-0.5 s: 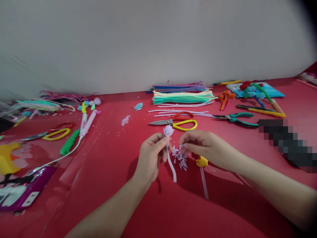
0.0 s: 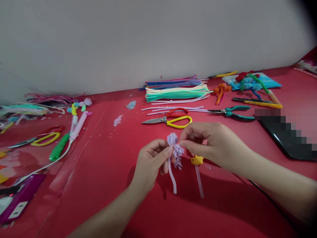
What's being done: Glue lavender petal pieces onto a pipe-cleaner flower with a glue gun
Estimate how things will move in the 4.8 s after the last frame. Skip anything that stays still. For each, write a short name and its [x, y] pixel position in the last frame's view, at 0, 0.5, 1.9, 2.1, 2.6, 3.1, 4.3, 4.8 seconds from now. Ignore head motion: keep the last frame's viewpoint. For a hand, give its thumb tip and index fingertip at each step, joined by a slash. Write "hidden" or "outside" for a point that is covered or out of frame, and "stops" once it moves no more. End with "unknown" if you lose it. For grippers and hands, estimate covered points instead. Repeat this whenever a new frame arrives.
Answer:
lavender pipe-cleaner flower with stem: [172, 142] [173, 144] [174, 144] [173, 144] [168, 147] [167, 147] [172, 148] [173, 146]
left hand: [156, 147]/[153, 151] [158, 149]/[156, 154] [155, 150]/[156, 153] [154, 150]/[156, 149] [146, 150]/[151, 147] [145, 149]/[149, 147] [153, 154]/[151, 160] [154, 150]/[152, 156]
right hand: [166, 142]/[168, 146] [165, 142]/[166, 146] [168, 148]/[167, 149] [172, 149]/[169, 150] [165, 153]/[164, 152] [168, 149]/[167, 148] [167, 149]/[164, 152] [170, 148]/[166, 148]

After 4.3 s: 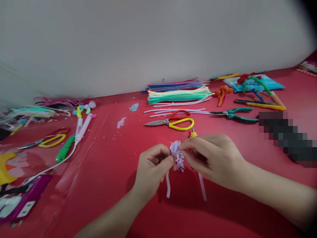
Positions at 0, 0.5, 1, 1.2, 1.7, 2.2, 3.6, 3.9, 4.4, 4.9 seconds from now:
yellow hot glue gun: [196, 147] [196, 147] [196, 147] [199, 152] hidden hidden [202, 143] [198, 154] [192, 143] [192, 143]
lavender pipe-cleaner flower with stem: [174, 149] [175, 148] [169, 138] [169, 138] [164, 138] [166, 138] [160, 134] stops
left hand: [156, 155]/[154, 161] [157, 152]/[155, 157] [152, 143]/[156, 146] [152, 144]/[154, 146] [150, 144]/[147, 150] [152, 144]/[147, 151] [145, 139]/[146, 144] stops
right hand: [170, 151]/[167, 153] [172, 150]/[168, 149] [193, 155]/[189, 148] [199, 159]/[193, 157] [182, 162]/[184, 162] [183, 167]/[191, 174] [190, 150]/[187, 149] [193, 158]/[189, 151] [161, 165]/[162, 167] [160, 153]/[161, 154]

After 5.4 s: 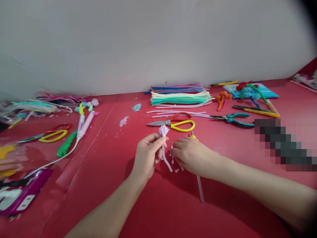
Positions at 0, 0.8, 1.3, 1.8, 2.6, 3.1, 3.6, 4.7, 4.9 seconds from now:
lavender pipe-cleaner flower with stem: [164, 134] [177, 144] [180, 146] [179, 146] [178, 146] [175, 144] [180, 153] [181, 152] [179, 148]
left hand: [148, 137]/[149, 142] [160, 148]/[158, 155] [162, 152]/[160, 158] [162, 151]/[160, 157] [162, 151]/[161, 157] [154, 148]/[157, 150] [152, 152]/[160, 150] [155, 151]/[161, 149] [157, 151]/[161, 149]
right hand: [161, 155]/[161, 157] [172, 143]/[171, 146] [172, 145]/[173, 148] [171, 143]/[171, 146] [172, 145]/[172, 148] [177, 137]/[178, 141] [178, 150]/[176, 154] [173, 148]/[173, 152] [171, 150]/[172, 150]

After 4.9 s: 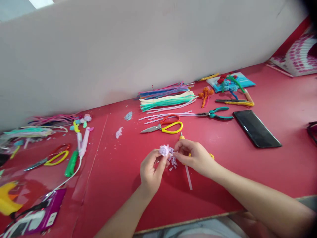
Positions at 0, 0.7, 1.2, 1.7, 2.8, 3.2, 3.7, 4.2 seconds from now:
lavender pipe-cleaner flower with stem: [164, 151] [167, 152] [159, 146] [159, 146] [168, 149] [169, 151] [169, 152] [162, 146]
left hand: [148, 157]/[150, 155] [153, 155]/[153, 158] [148, 150]/[150, 153] [150, 150]/[152, 155] [148, 151]/[153, 147] [149, 152]/[155, 147] [149, 152]/[155, 148] [146, 150]/[148, 148]
right hand: [158, 154]/[160, 154] [161, 156]/[157, 152] [156, 152]/[153, 149] [154, 154]/[153, 158] [160, 148]/[159, 151] [158, 148]/[159, 151] [159, 149]/[158, 152] [168, 136]/[174, 139]

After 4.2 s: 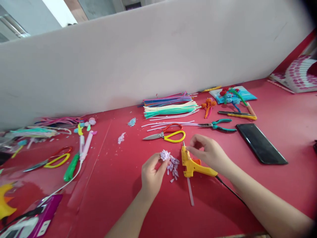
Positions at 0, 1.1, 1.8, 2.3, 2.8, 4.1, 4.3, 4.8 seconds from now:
yellow hot glue gun: [191, 165] [189, 155] [188, 158] [181, 163] [193, 154] [192, 155] [191, 153] [191, 158]
lavender pipe-cleaner flower with stem: [165, 156] [156, 147] [169, 160] [173, 163] [173, 161] [177, 164] [176, 164] [170, 160]
left hand: [149, 159]/[151, 158] [143, 152]/[146, 156] [155, 166]/[154, 174] [158, 172]/[157, 178] [156, 167]/[157, 172] [159, 166]/[161, 168] [160, 166]/[159, 172] [156, 163]/[153, 168]
right hand: [172, 146]/[178, 150] [170, 166]/[175, 166] [167, 163]/[169, 160] [160, 169]/[166, 166] [168, 158]/[172, 158] [165, 164]/[166, 158] [166, 163]/[164, 156] [167, 163]/[170, 161]

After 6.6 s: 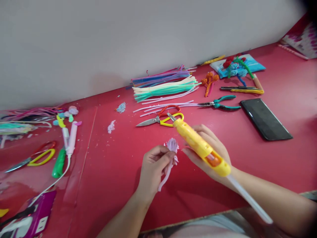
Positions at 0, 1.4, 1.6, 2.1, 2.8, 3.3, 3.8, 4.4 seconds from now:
yellow hot glue gun: [201, 147] [186, 159] [186, 159] [185, 159] [185, 159] [197, 134] [202, 139] [202, 139]
lavender pipe-cleaner flower with stem: [172, 147] [155, 138] [155, 138] [155, 137] [155, 137] [148, 132] [146, 130] [148, 131]
left hand: [155, 151]/[153, 156] [140, 144]/[139, 152] [140, 143]/[138, 151] [139, 143]/[138, 152] [139, 143]/[138, 152] [132, 137]/[132, 143] [130, 136]/[130, 143] [132, 138]/[132, 147]
right hand: [168, 150]/[172, 148] [164, 163]/[173, 167] [163, 163]/[172, 166] [162, 162]/[171, 166] [162, 162]/[171, 166] [187, 142]/[183, 138] [159, 157]/[159, 158] [147, 161]/[144, 164]

